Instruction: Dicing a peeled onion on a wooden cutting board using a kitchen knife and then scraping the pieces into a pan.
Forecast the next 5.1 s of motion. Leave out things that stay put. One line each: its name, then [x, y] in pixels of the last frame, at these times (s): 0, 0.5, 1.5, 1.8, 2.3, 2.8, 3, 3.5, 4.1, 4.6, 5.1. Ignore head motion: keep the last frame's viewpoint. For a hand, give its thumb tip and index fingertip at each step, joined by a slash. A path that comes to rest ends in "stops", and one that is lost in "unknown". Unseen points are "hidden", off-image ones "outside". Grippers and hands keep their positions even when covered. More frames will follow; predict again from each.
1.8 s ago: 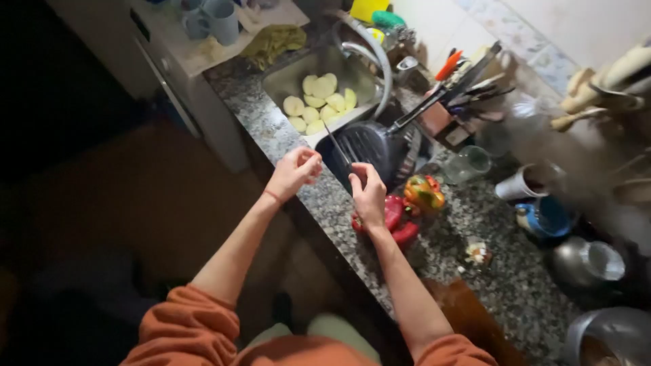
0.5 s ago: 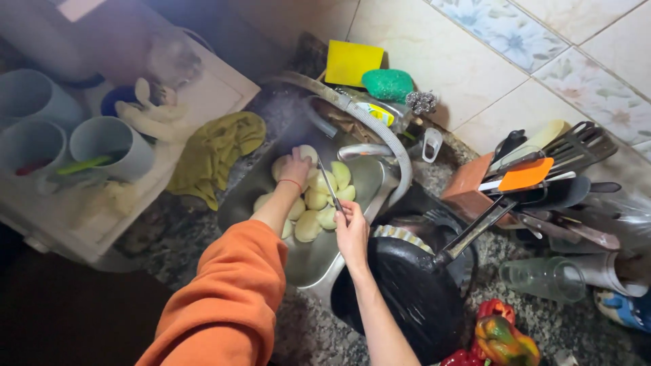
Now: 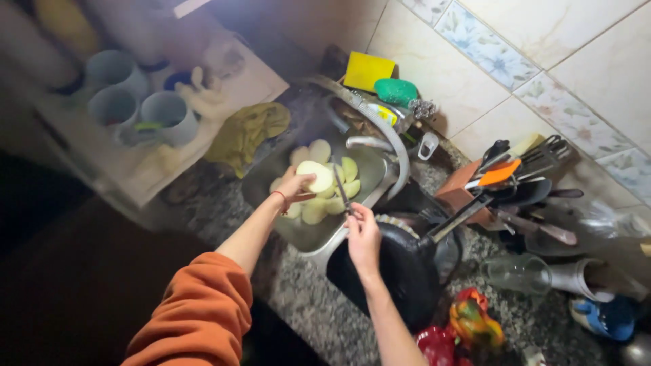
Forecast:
small kitchen knife: [344, 193] [412, 336] outside outside outside outside outside outside outside outside outside
peeled onion half: [314, 177] [384, 353] outside outside outside outside outside outside outside outside outside
left hand: [314, 175]/[308, 168] [357, 304]/[380, 296] outside outside outside outside outside outside outside outside outside
right hand: [348, 215]/[351, 206] outside/[417, 351] outside outside outside outside outside outside outside outside outside

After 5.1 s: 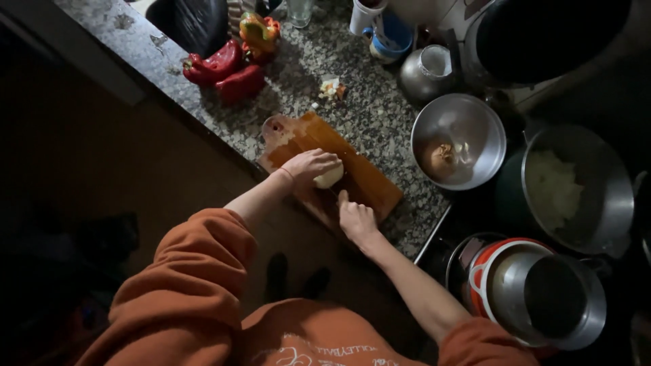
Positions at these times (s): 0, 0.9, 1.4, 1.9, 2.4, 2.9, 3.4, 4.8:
left hand: [320, 176]/[341, 161] [319, 175]/[339, 165] [316, 178]/[340, 162] [314, 179]/[339, 163] [312, 187]/[339, 165] stops

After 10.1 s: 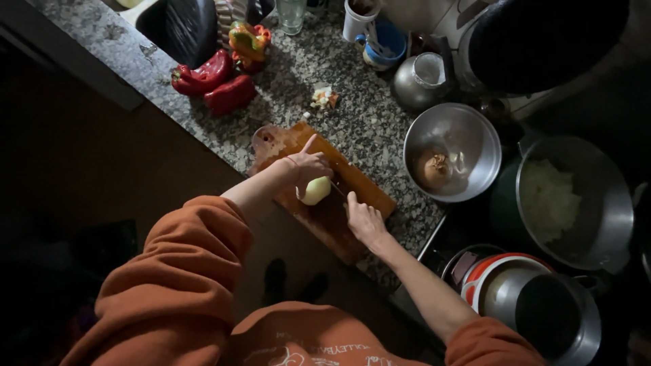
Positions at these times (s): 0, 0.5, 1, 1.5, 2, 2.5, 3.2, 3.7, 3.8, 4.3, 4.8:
small kitchen knife: [339, 190] [335, 188] [337, 189] [337, 190] [340, 192] [359, 214] [320, 174] [315, 169] [315, 169] [321, 175] [316, 172]
peeled onion half: [315, 190] [316, 189] [314, 190] [314, 190] [313, 187] [300, 177] [303, 170] stops
left hand: [297, 198]/[330, 177] [298, 196]/[329, 178] [296, 197]/[329, 177] [296, 197]/[327, 178] [293, 197]/[327, 185] [281, 197]/[310, 172] [310, 186]/[293, 155] [312, 181]/[295, 154] stops
right hand: [346, 205]/[353, 197] [347, 205]/[348, 193] [349, 205]/[353, 190] [342, 204]/[349, 195] [351, 208]/[357, 202] [361, 228]/[371, 225] [328, 194]/[336, 194] [320, 185]/[329, 183] [320, 183]/[327, 182] [330, 197]/[340, 197] [321, 185]/[326, 181]

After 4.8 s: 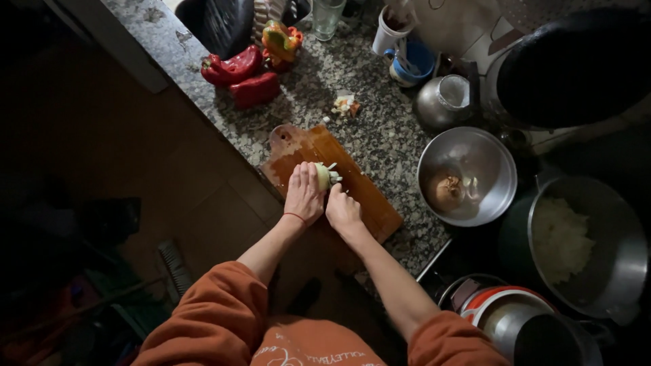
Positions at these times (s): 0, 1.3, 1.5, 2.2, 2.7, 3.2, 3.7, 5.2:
small kitchen knife: [330, 182] [328, 184] [334, 201] [330, 186] [329, 188] [334, 189] [329, 183] [328, 189]
right hand: [333, 196]/[338, 193] [334, 202]/[339, 194] [344, 228]/[350, 215] [333, 203]/[341, 199] [336, 206]/[340, 197] [339, 215]/[348, 212] [334, 200]/[340, 192] [338, 208]/[340, 200]

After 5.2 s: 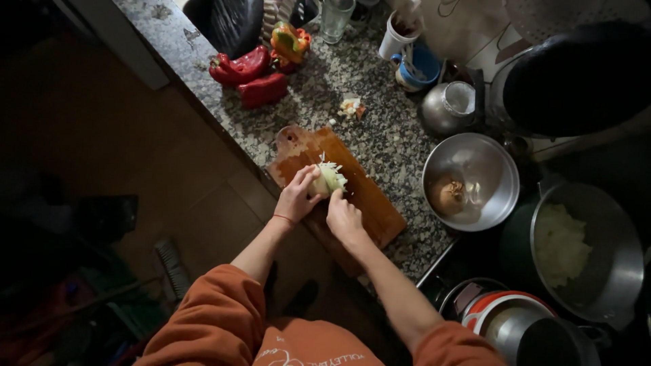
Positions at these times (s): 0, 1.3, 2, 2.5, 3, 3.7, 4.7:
small kitchen knife: [329, 186] [332, 207] [328, 187] [330, 190] [328, 188] [329, 197] [328, 183]
right hand: [337, 206]/[340, 197] [343, 231]/[347, 218] [337, 206]/[343, 202] [335, 215]/[344, 214] [339, 214]/[343, 206] [336, 222]/[340, 213] [334, 202]/[344, 198]

